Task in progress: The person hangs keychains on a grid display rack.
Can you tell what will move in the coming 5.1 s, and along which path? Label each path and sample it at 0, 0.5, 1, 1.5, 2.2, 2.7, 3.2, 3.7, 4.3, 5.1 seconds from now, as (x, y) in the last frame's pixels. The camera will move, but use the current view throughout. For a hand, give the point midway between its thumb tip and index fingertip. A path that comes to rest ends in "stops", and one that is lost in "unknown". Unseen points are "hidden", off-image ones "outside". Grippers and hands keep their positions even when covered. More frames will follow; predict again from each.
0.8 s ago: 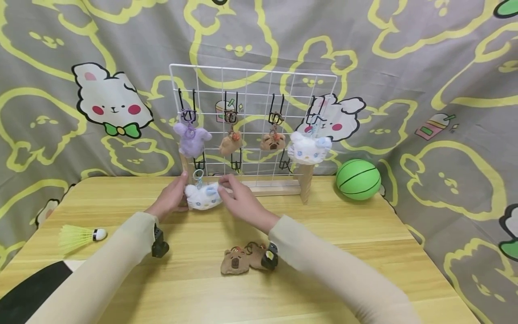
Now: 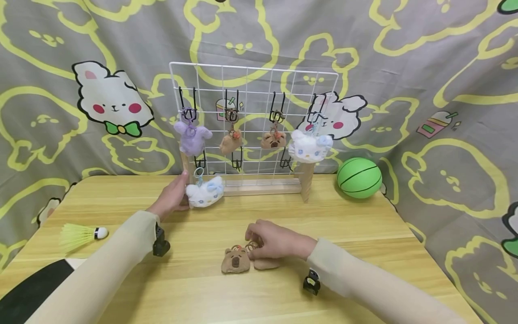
brown capybara plush keychain: (265, 263) (271, 264) (280, 265) (283, 267) (268, 240) (251, 198) (240, 190) (240, 193) (236, 185) (236, 185)
right hand: (248, 251) (254, 256) (260, 256) (264, 256) (260, 219) (251, 178) (241, 169) (243, 170) (250, 180) (233, 248)

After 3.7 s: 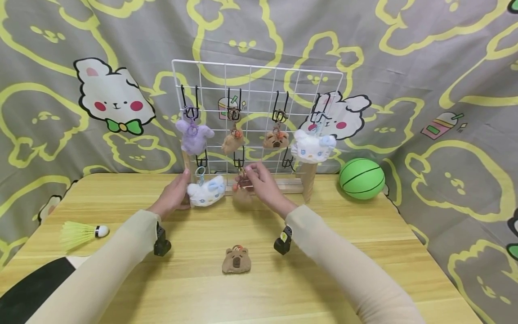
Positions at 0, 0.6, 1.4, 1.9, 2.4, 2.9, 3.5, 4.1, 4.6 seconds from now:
brown capybara plush keychain: (236, 261) (236, 261) (236, 263) (234, 270) (240, 271) (241, 274) (238, 269) (238, 269) (232, 270)
right hand: (245, 170) (252, 180) (234, 248) (234, 256) (239, 259) (245, 262) stops

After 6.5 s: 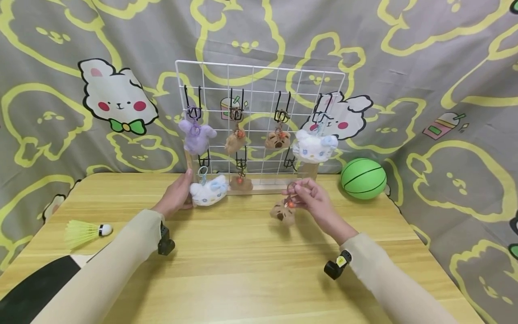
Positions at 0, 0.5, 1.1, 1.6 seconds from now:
brown capybara plush keychain: (282, 212) (286, 192) (284, 189) (286, 187)
right hand: (294, 187) (301, 171) (296, 168) (300, 172)

